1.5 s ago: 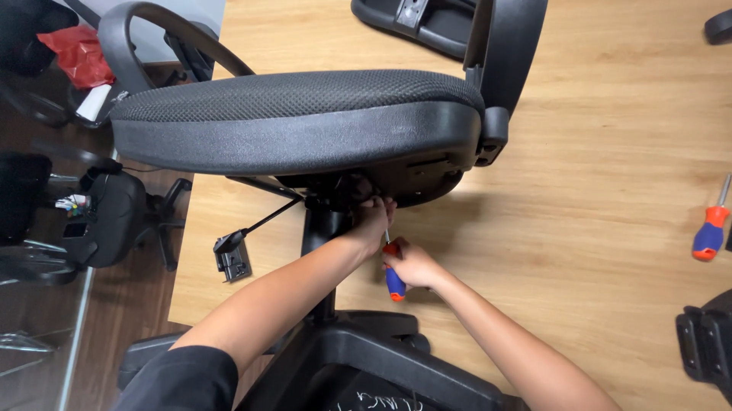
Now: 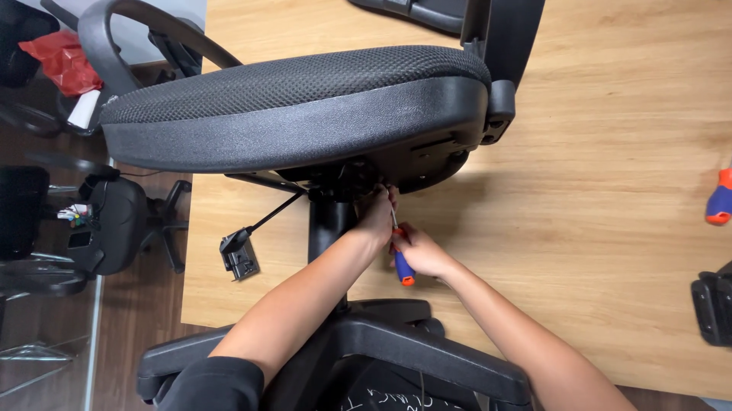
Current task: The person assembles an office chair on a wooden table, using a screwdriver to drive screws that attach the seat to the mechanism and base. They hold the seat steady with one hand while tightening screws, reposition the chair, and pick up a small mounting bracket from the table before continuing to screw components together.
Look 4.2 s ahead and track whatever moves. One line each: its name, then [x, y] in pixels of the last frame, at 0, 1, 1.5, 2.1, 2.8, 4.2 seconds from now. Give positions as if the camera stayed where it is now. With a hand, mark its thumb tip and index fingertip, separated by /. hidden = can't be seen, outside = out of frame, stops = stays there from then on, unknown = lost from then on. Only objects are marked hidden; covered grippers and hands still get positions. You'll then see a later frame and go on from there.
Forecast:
left hand: [382, 182]/[390, 188] [385, 191]/[394, 194] [393, 195]/[399, 204] [388, 188]/[398, 197] stops

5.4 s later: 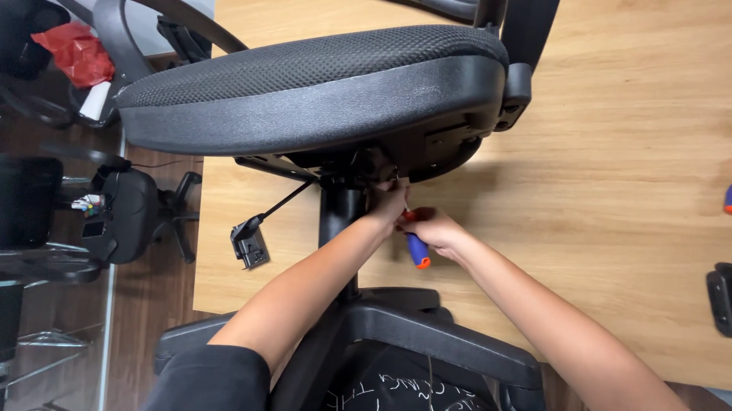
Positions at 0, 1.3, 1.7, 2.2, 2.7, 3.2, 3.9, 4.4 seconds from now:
orange and blue screwdriver: [413, 234] [397, 234] [403, 232] [409, 232] stops
right hand: [400, 224]/[401, 224] [398, 223]/[393, 221] [403, 222]/[405, 220] [403, 227]/[400, 222] [417, 209]/[404, 229] [404, 228]/[397, 234] [403, 221]/[396, 228] [401, 216]/[393, 223]

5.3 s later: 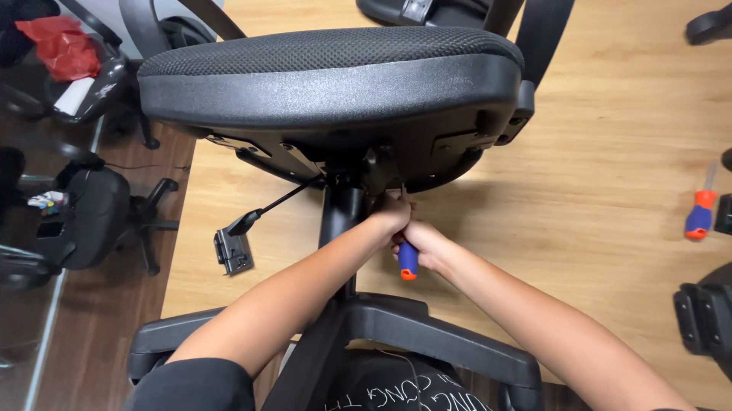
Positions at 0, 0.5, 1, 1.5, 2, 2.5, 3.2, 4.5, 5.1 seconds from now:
orange and blue screwdriver: [407, 244] [421, 231] [421, 223] [424, 222] [429, 219] [431, 215] [437, 210] [426, 206] [436, 200]
left hand: [405, 194]/[413, 204] [415, 170]/[428, 166] [418, 155]/[434, 148] [423, 153]/[441, 150] [434, 149]/[452, 148] [432, 150]/[452, 150] [439, 151]/[456, 147] [439, 146]/[452, 142] [440, 140]/[454, 140]
right hand: [395, 221]/[393, 229] [404, 205]/[403, 221] [402, 190]/[402, 209] [407, 190]/[404, 207] [412, 190]/[409, 205] [411, 190]/[415, 206] [432, 197]/[430, 208] [415, 206]/[436, 200] [423, 203]/[441, 199]

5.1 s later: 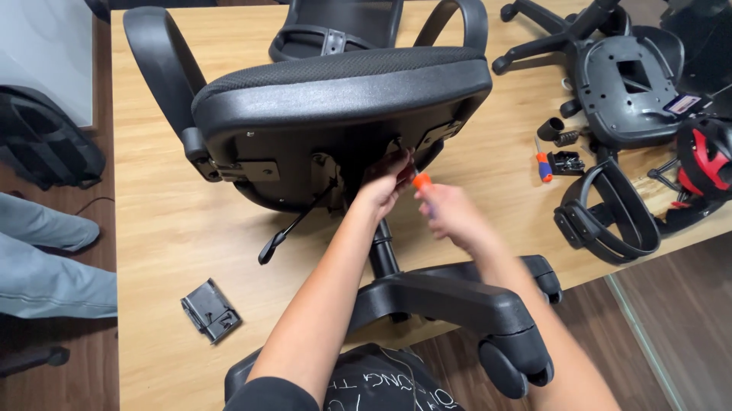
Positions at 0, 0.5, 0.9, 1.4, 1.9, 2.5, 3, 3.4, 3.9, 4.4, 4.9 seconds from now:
right hand: [418, 195]/[425, 191] [420, 190]/[427, 193] [419, 193]/[431, 190] [416, 191]/[431, 190] [417, 192]/[433, 190] [420, 186]/[419, 194] [421, 181]/[415, 191] [420, 183]/[424, 186] [409, 193]/[423, 185] [412, 190]/[419, 190] [421, 174]/[418, 189]

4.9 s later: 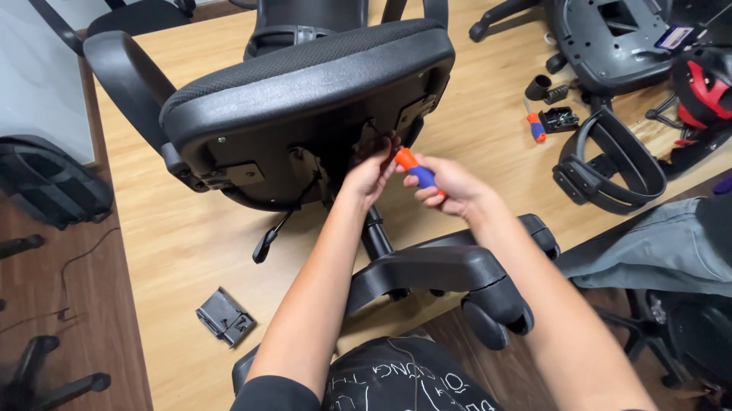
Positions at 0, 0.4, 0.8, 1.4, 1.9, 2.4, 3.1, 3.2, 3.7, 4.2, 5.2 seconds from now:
orange and blue screwdriver: [413, 168] [407, 167] [409, 173] [416, 170] [414, 169] [409, 173] [414, 176] [414, 180] [349, 226] [336, 227] [335, 222]
left hand: [385, 140]/[393, 135] [388, 142]/[394, 136] [385, 142]/[394, 137] [389, 142]/[395, 137] [393, 144]/[398, 139] [391, 144]/[396, 141] [392, 142]/[402, 142] [392, 143]/[403, 145] [324, 176]/[333, 174] [318, 176]/[323, 170] [318, 171]/[324, 168]
right hand: [407, 157]/[407, 173] [405, 173]/[415, 166] [404, 158]/[398, 171] [413, 158]/[403, 173] [408, 163]/[416, 173] [399, 179]/[413, 174] [401, 172]/[405, 184] [400, 176]/[403, 187] [335, 218]/[332, 227] [323, 220]/[324, 229] [329, 215]/[330, 223]

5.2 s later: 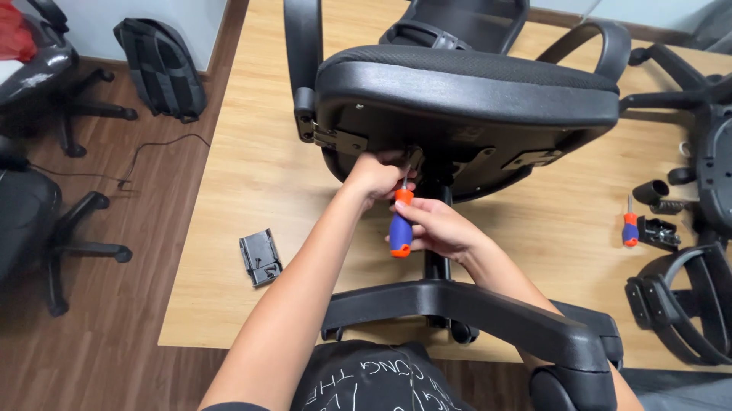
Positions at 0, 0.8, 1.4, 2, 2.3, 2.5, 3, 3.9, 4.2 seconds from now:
left hand: [409, 162]/[414, 162] [412, 167]/[400, 184] [396, 216]/[394, 214] [407, 224]/[400, 223] [415, 225]/[385, 231] [405, 212]/[407, 220] [421, 223]/[394, 223] [427, 218]/[409, 220] [414, 217]/[407, 216]
right hand: [401, 205]/[396, 213] [401, 208]/[399, 214] [392, 194]/[389, 195] [405, 190]/[391, 190] [393, 193]/[392, 201] [398, 189]/[392, 197] [397, 194]/[398, 200] [405, 191]/[393, 189] [411, 187]/[397, 183]

